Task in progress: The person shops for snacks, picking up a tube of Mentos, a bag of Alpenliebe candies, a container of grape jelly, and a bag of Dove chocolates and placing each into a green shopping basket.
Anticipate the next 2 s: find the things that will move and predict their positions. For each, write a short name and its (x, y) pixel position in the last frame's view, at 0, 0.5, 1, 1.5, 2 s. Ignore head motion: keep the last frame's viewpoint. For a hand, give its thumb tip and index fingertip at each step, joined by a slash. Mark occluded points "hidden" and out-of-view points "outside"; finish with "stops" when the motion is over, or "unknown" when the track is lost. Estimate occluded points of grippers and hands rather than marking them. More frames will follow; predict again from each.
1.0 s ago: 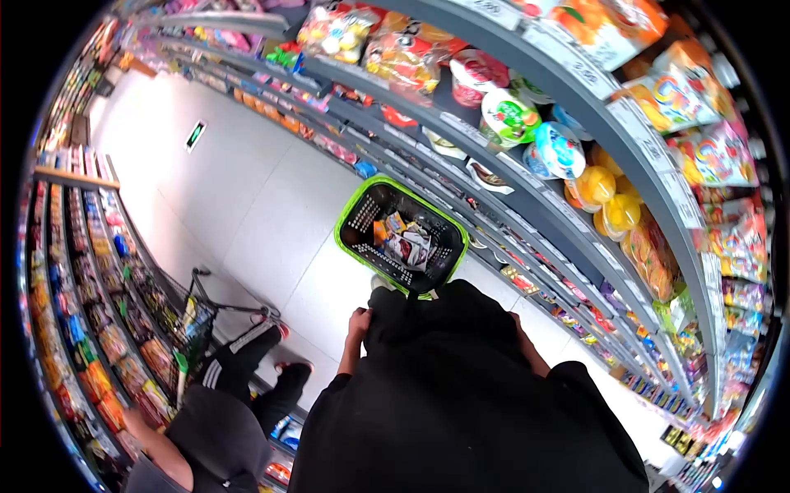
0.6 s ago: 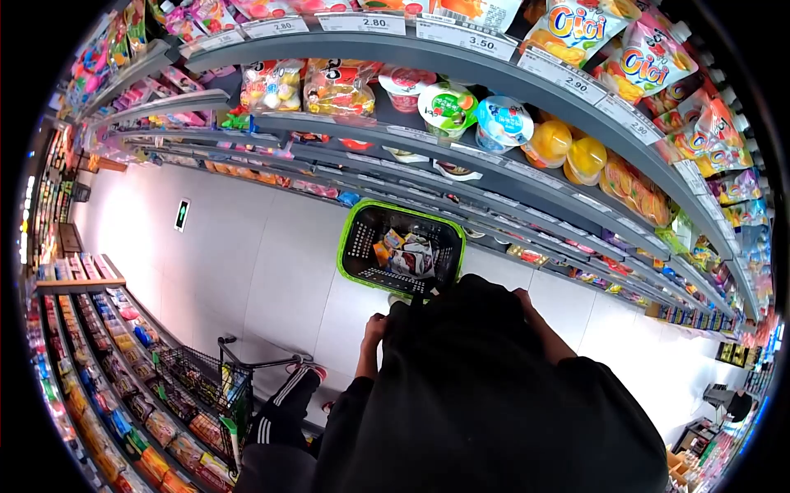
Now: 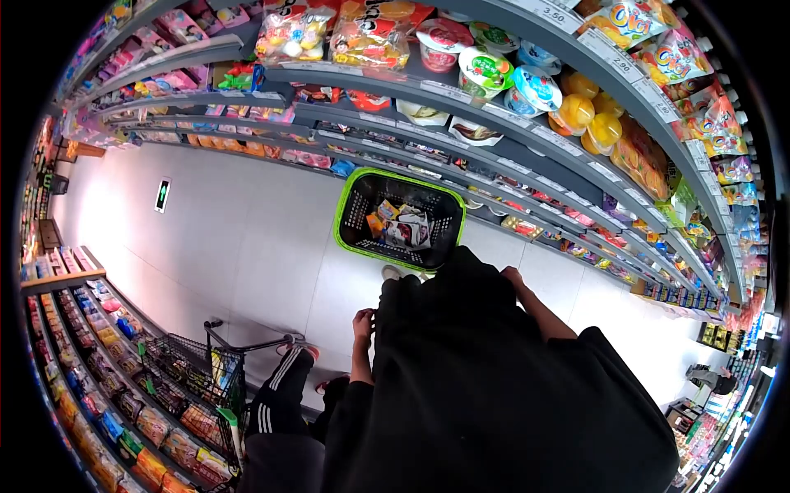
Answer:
grape jelly cup with white and purple lid: (475, 132) (475, 132) (475, 132) (468, 135) (498, 168)
left hand: (371, 311)/(373, 309) (356, 304)/(357, 303) (373, 315)/(371, 317) (373, 302)/(370, 308) (367, 290)/(367, 295)
right hand: (497, 277)/(500, 279) (492, 285)/(493, 286) (507, 166)/(509, 162) (485, 140)/(486, 146) (514, 187)/(514, 184)

